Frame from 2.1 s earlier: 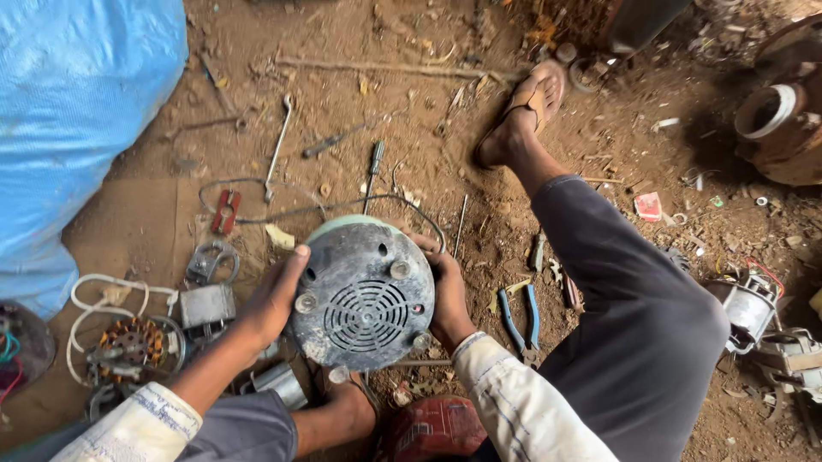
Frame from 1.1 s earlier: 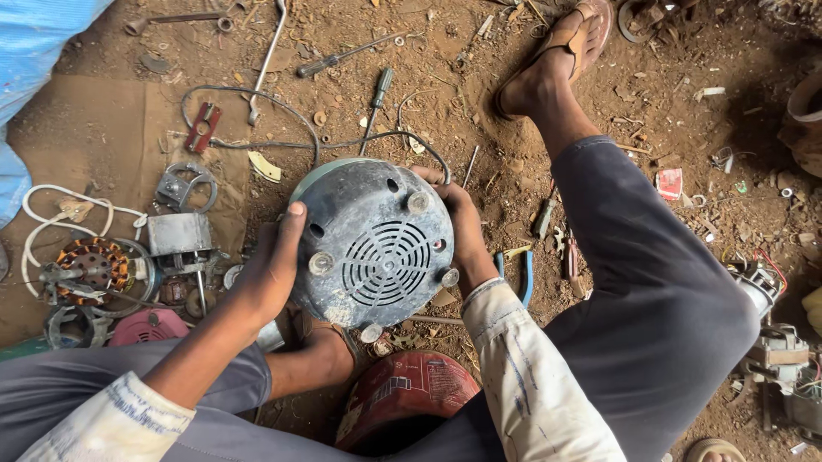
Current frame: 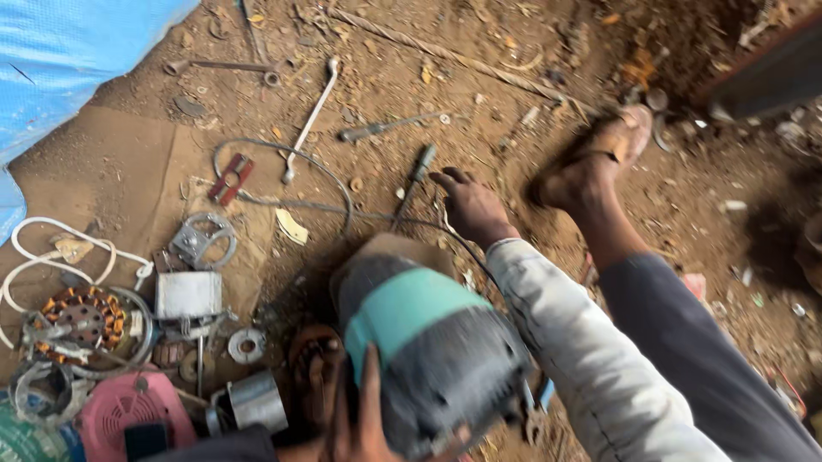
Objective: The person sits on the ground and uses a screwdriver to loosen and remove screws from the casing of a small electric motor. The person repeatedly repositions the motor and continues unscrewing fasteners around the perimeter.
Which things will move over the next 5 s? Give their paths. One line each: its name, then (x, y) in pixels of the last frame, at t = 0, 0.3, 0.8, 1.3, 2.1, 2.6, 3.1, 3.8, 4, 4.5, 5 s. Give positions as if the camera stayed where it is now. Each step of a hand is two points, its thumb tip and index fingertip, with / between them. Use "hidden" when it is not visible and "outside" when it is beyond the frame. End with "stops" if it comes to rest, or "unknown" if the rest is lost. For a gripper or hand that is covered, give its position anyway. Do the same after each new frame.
grey and teal motor casing: (428, 346) (432, 333) (416, 357) (421, 376) (409, 367) (401, 363) (402, 363) (408, 364) stops
green-handled screwdriver: (414, 184) (413, 199) (450, 269) (546, 449) (473, 457) (447, 453) (451, 445) (458, 427) (469, 405) stops
left hand: (445, 412)/(350, 342) (406, 406)/(320, 340) (435, 406)/(331, 322) (447, 415)/(344, 321) (452, 398)/(339, 321) (451, 397)/(345, 319) (454, 386)/(395, 300) (451, 384)/(399, 300) stops
right hand: (451, 200)/(434, 177) (443, 178)/(423, 161) (556, 246)/(556, 222) outside/(579, 429) outside (455, 460)/(482, 444) (469, 448)/(466, 416) (466, 428)/(454, 402) (498, 400)/(479, 401) (496, 434)/(479, 394) (500, 429)/(487, 392)

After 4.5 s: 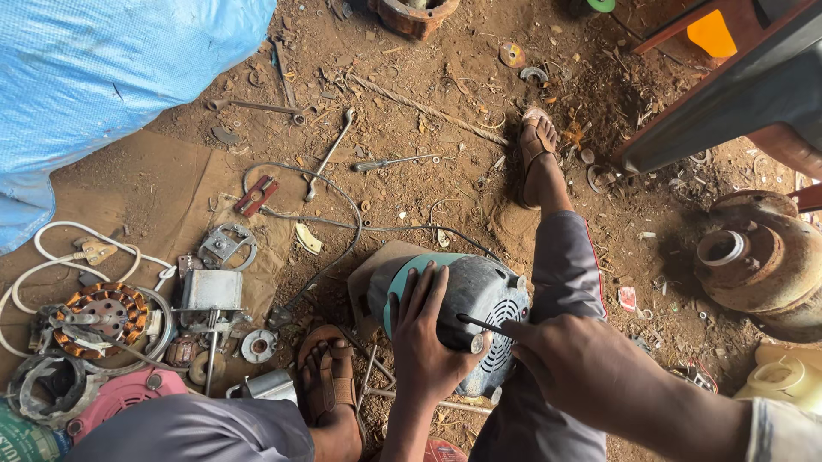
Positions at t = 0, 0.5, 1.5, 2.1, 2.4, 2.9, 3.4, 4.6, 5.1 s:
right hand: (524, 354)/(503, 335) (525, 352)/(508, 335) (520, 332)/(516, 339) (509, 335)/(511, 334) (560, 367)/(530, 329) (524, 333)/(531, 341) (507, 330)/(508, 338) (504, 336)/(499, 339) (528, 343)/(497, 316)

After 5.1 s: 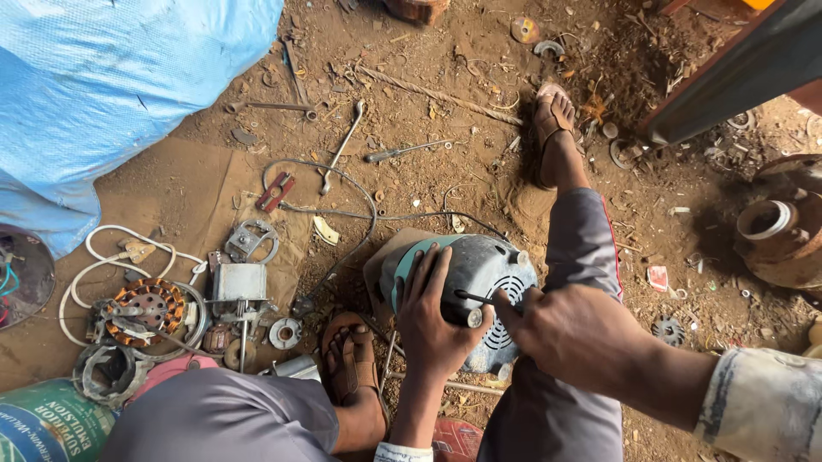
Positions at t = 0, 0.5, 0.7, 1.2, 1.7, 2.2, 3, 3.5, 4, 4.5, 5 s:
green-handled screwdriver: (506, 305) (513, 311) (505, 306) (510, 313) (509, 307) (515, 300) (530, 300) (522, 297) (521, 299) (507, 300) (507, 301)
right hand: (532, 320)/(501, 294) (529, 318)/(516, 324) (503, 317)/(487, 310) (549, 345)/(510, 298) (525, 319)/(517, 317) (523, 318)/(514, 308) (540, 307)/(539, 328) (551, 324)/(531, 291) (533, 303)/(526, 321) (512, 318)/(513, 307) (498, 313)/(505, 315)

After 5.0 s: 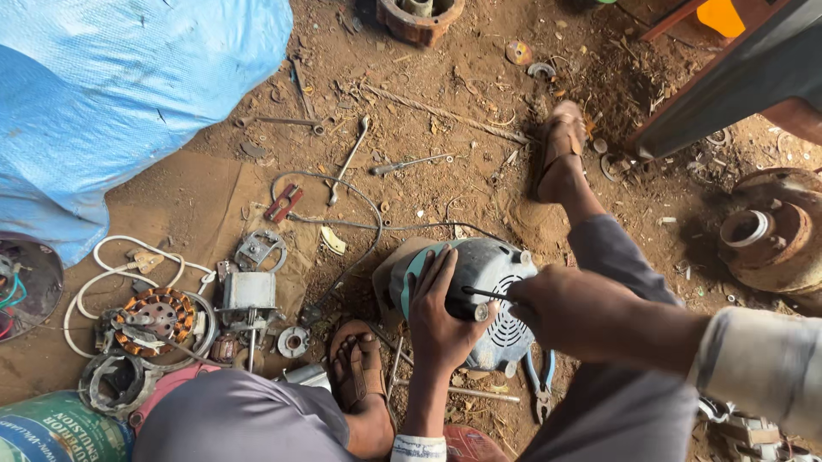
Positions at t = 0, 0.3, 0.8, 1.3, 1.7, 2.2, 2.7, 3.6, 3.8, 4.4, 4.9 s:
right hand: (504, 311)/(510, 313) (535, 322)/(525, 299) (521, 307)/(530, 327) (521, 315)/(509, 289) (545, 326)/(546, 312) (519, 301)/(518, 281) (544, 321)/(520, 289) (523, 313)/(548, 281) (520, 302)/(534, 281) (520, 303)/(546, 297) (521, 297)/(530, 273)

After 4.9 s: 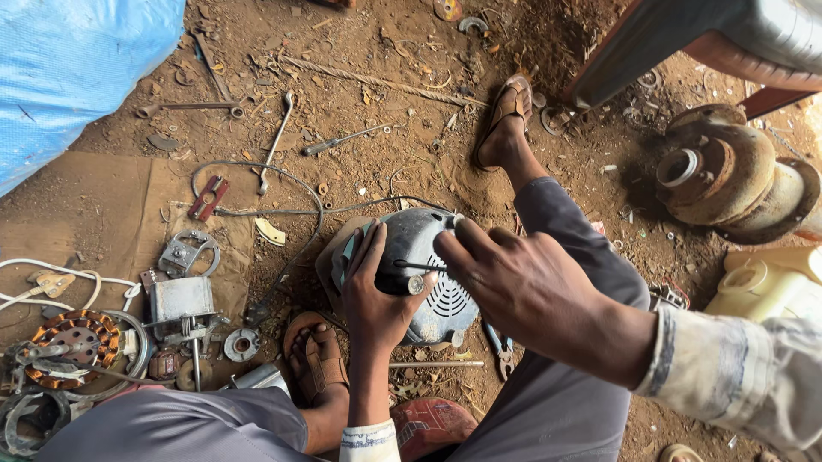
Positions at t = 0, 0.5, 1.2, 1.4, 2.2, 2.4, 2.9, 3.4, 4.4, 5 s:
grey and teal motor casing: (406, 275) (405, 275) (408, 275) (408, 275) (424, 266) (425, 257) (423, 250) (421, 264) (395, 282) (397, 288)
green-handled screwdriver: (452, 271) (454, 269) (451, 272) (471, 266) (521, 214) (520, 205) (526, 203) (493, 208) (461, 227) (462, 224)
left hand: (432, 275)/(380, 224) (434, 275)/(381, 222) (433, 275)/(381, 221) (430, 276)/(380, 224) (423, 272)/(380, 222) (419, 270)/(378, 218) (409, 277)/(368, 223) (414, 285)/(374, 229) (422, 285)/(374, 230) (425, 289)/(383, 231)
right hand: (450, 273)/(457, 246) (464, 289)/(499, 285) (466, 284)/(483, 285) (512, 281)/(480, 245) (536, 230)/(548, 215) (542, 222)/(547, 204) (547, 211)/(553, 201) (514, 228)/(518, 215) (465, 231)/(459, 240) (479, 238)/(483, 234)

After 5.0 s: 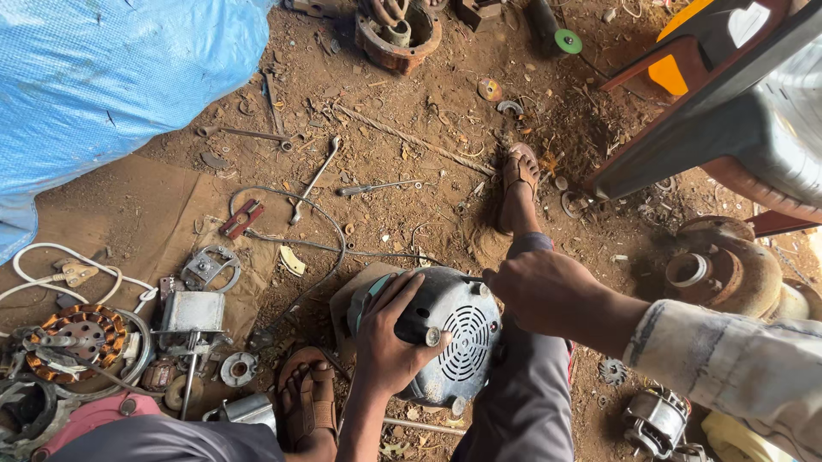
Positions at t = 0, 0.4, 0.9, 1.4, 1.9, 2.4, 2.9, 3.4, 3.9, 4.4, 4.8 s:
left hand: (450, 336)/(418, 275) (449, 338)/(418, 275) (445, 339)/(419, 276) (446, 341)/(421, 278) (427, 322)/(423, 268) (470, 286)/(477, 275) (470, 287)/(479, 275) (472, 286)/(481, 272) (474, 291)/(488, 278) (473, 290)/(480, 278) (474, 289)/(480, 278)
right hand: (507, 296)/(510, 293) (503, 284)/(491, 284) (498, 298)/(490, 297) (516, 297)/(487, 276) (509, 287)/(494, 288) (506, 293)/(495, 290) (503, 292)/(492, 300) (514, 305)/(511, 295) (506, 299)/(511, 307) (515, 307)/(519, 302) (513, 290)/(495, 292)

